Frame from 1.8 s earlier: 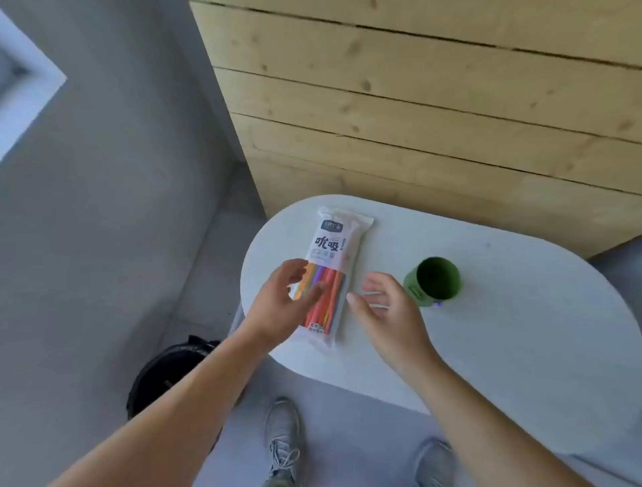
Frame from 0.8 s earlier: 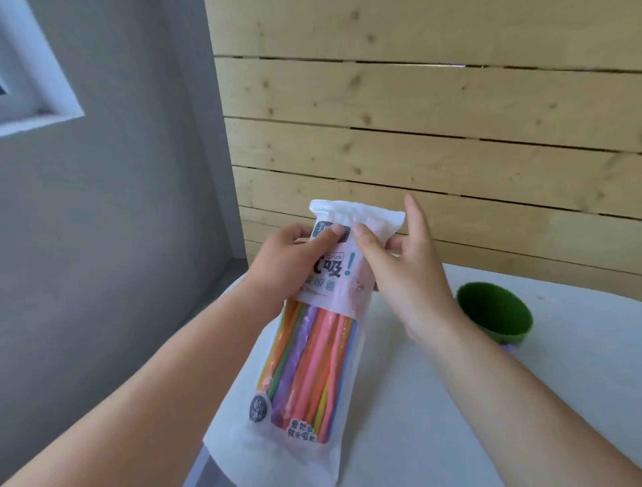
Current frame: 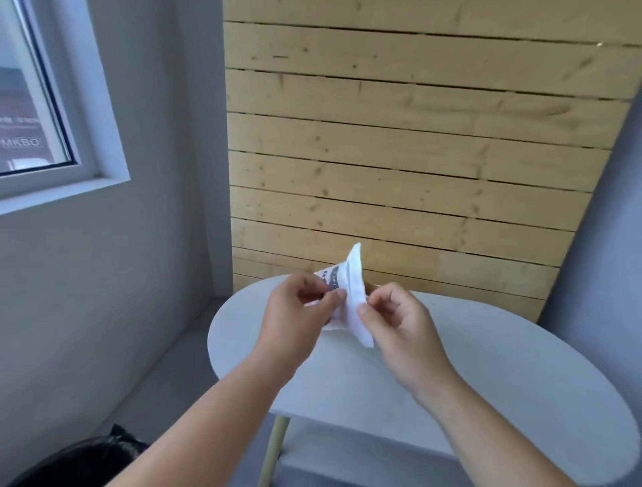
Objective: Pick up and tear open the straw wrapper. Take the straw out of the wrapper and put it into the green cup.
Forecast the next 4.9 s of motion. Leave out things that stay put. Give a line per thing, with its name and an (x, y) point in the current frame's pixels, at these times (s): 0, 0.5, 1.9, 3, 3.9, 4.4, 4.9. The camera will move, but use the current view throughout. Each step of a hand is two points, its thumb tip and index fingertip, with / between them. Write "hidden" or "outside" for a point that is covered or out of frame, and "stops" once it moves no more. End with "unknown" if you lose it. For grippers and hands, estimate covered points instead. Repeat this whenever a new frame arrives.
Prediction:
plastic packet of colorful straws: (341, 289) (332, 309) (330, 308) (345, 304) (331, 283) (327, 264) (275, 280)
left hand: (342, 292)/(328, 295) (351, 318)/(332, 322) (328, 316)/(333, 329) (334, 300)/(331, 306) (356, 280)/(348, 275) (369, 283)/(363, 273) (314, 278)/(313, 278)
right hand: (361, 306)/(369, 315) (342, 327)/(344, 323) (335, 321)/(335, 329) (385, 304)/(368, 284) (423, 301)/(395, 301) (396, 313)/(366, 307) (375, 311)/(361, 319)

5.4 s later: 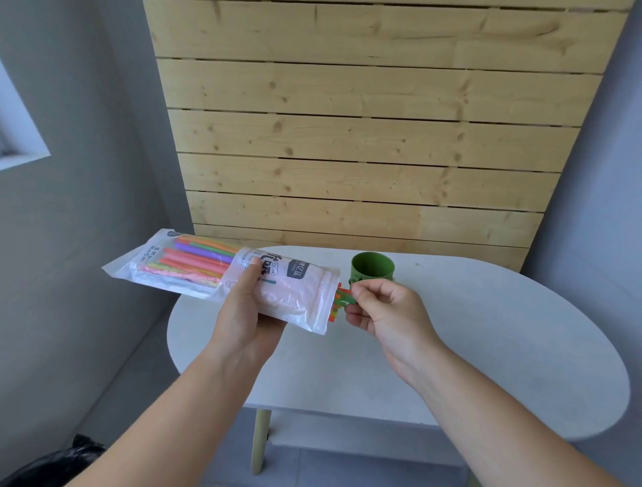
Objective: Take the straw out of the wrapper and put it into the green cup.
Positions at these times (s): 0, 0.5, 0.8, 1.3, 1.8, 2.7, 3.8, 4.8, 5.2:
plastic packet of colorful straws: (231, 275) (225, 278) (226, 279) (226, 281) (215, 286) (261, 285) (256, 290) (250, 242) (239, 269)
bunch of green and orange straws: (344, 294) (350, 286) (356, 287) (369, 287) (384, 257) (445, 238) (419, 246) stops
left hand: (267, 258)/(276, 258) (259, 257)/(268, 254) (259, 257)/(271, 256) (260, 260)/(270, 260) (249, 264)/(257, 263) (292, 268)/(296, 268) (288, 276)/(290, 273) (300, 252)/(295, 248) (281, 261)/(285, 259)
right hand: (355, 290)/(349, 289) (367, 283)/(365, 279) (362, 281)/(361, 279) (356, 272)/(355, 271) (403, 237)/(394, 248) (473, 209)/(465, 224) (423, 219)/(423, 234) (370, 278)/(342, 282) (351, 282)/(346, 287)

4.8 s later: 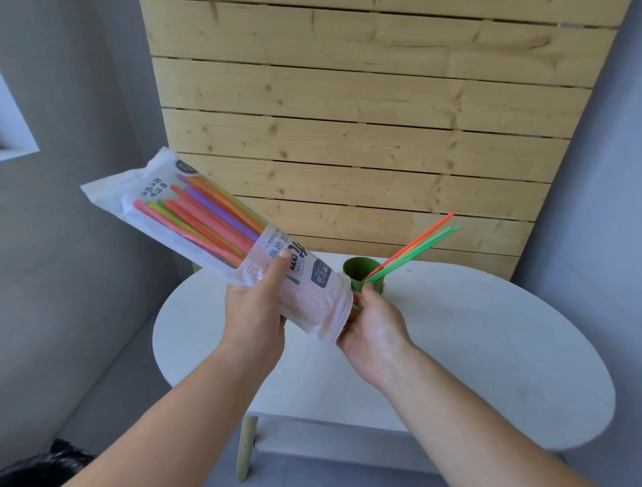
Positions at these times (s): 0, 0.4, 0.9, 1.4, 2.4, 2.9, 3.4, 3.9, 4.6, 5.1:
plastic packet of colorful straws: (239, 244) (227, 272) (217, 277) (217, 284) (215, 290) (220, 289) (205, 290) (211, 291) (238, 294) (232, 290)
bunch of red, pink, yellow and green straws: hidden hidden (344, 294) (345, 288) (362, 271) (370, 275) (377, 256) (423, 240) (406, 253) (407, 255)
left hand: (289, 256)/(285, 251) (270, 265)/(275, 262) (262, 266)/(266, 261) (258, 266)/(267, 262) (255, 270)/(260, 269) (259, 268)/(266, 265) (243, 269)/(248, 266) (249, 272)/(255, 269) (275, 282)/(283, 276) (269, 278)/(277, 273)
right hand: (360, 284)/(332, 287) (341, 287)/(335, 292) (351, 282)/(350, 285) (353, 278)/(355, 279) (386, 249)/(372, 262) (352, 264)/(351, 268) (388, 239)/(380, 254) (443, 219)/(433, 235) (402, 239)/(405, 259) (394, 254)/(404, 261)

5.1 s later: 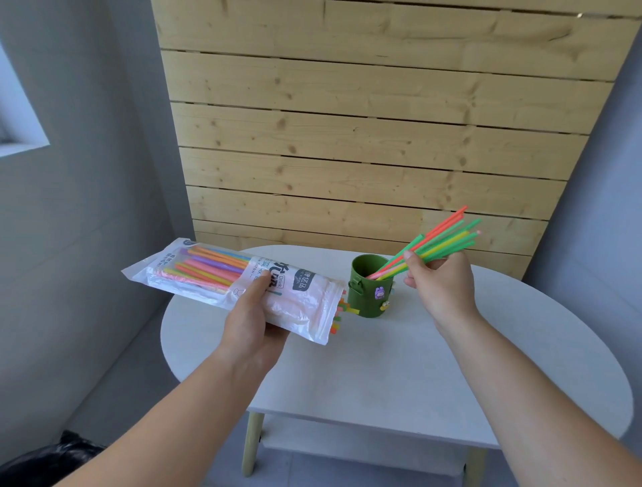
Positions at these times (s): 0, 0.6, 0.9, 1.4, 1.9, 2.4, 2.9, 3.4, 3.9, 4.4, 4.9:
plastic packet of colorful straws: (241, 286) (242, 266) (237, 249) (228, 269) (219, 282) (215, 282) (214, 282) (227, 285) (217, 288) (208, 290) (214, 291)
bunch of orange, green and coral straws: hidden hidden hidden (350, 302) (353, 291) (355, 288) (359, 288) (374, 281) (393, 260) (415, 248) (458, 240)
left hand: (278, 274)/(286, 269) (283, 259)/(289, 255) (291, 255)/(290, 250) (274, 265)/(278, 262) (265, 268)/(271, 264) (262, 267)/(267, 261) (261, 268)/(267, 263) (271, 270)/(278, 266) (259, 271)/(265, 268) (251, 271)/(255, 270) (257, 273)/(262, 270)
right hand: (405, 251)/(415, 259) (385, 269)/(356, 290) (367, 280)/(339, 291) (359, 283)/(354, 305) (376, 270)/(369, 284) (366, 273)/(365, 285) (358, 271)/(352, 284) (373, 264)/(364, 270) (413, 238)/(399, 252) (458, 217)/(442, 230) (496, 211)/(474, 233)

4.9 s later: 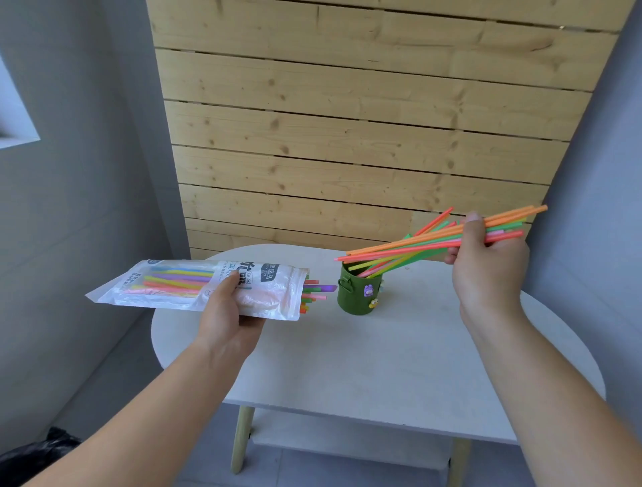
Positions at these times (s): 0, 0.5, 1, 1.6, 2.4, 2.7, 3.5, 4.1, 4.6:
plastic packet of colorful straws: (206, 287) (217, 285) (220, 284) (219, 281) (221, 275) (214, 278) (212, 278) (199, 276) (219, 279)
bunch of orange, green and coral straws: (441, 239) (417, 250) (401, 253) (407, 250) stops
bunch of purple, pink and green straws: hidden hidden hidden hidden (337, 290) (340, 287) (347, 283) (341, 278) (360, 275)
left hand: (249, 269)/(254, 267) (259, 273)/(267, 269) (260, 274)/(268, 269) (261, 272)/(268, 267) (263, 265)/(270, 260) (257, 266)/(265, 261) (258, 265)/(263, 260) (247, 262)/(252, 258) (263, 266)/(269, 261)
right hand: (477, 212)/(457, 232) (435, 226)/(434, 253) (410, 231)/(406, 247) (389, 254)/(394, 272) (346, 275)/(337, 283) (356, 266)/(351, 288) (370, 263)/(362, 275) (364, 271)/(343, 285) (348, 261)/(344, 269)

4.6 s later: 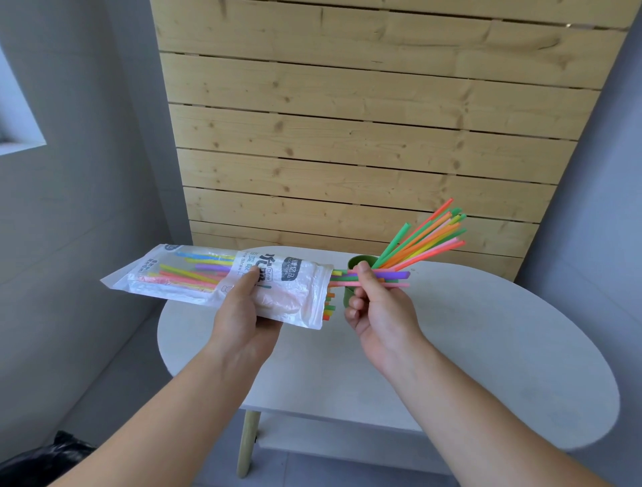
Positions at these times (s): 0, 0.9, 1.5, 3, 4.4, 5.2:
plastic packet of colorful straws: (226, 282) (208, 288) (205, 291) (233, 289) (235, 286) (243, 284)
bunch of purple, pink and green straws: (367, 278) (385, 251) (430, 246) (406, 243) (404, 248) (404, 250)
left hand: (269, 269)/(275, 264) (247, 269)/(254, 265) (244, 272)/(249, 267) (269, 277)/(276, 270) (270, 274)/(278, 267) (280, 270)/(292, 267)
right hand: (355, 263)/(351, 272) (412, 228)/(396, 244) (476, 228)/(458, 236) (409, 220)/(413, 240) (381, 268)/(400, 260) (352, 286)/(346, 293)

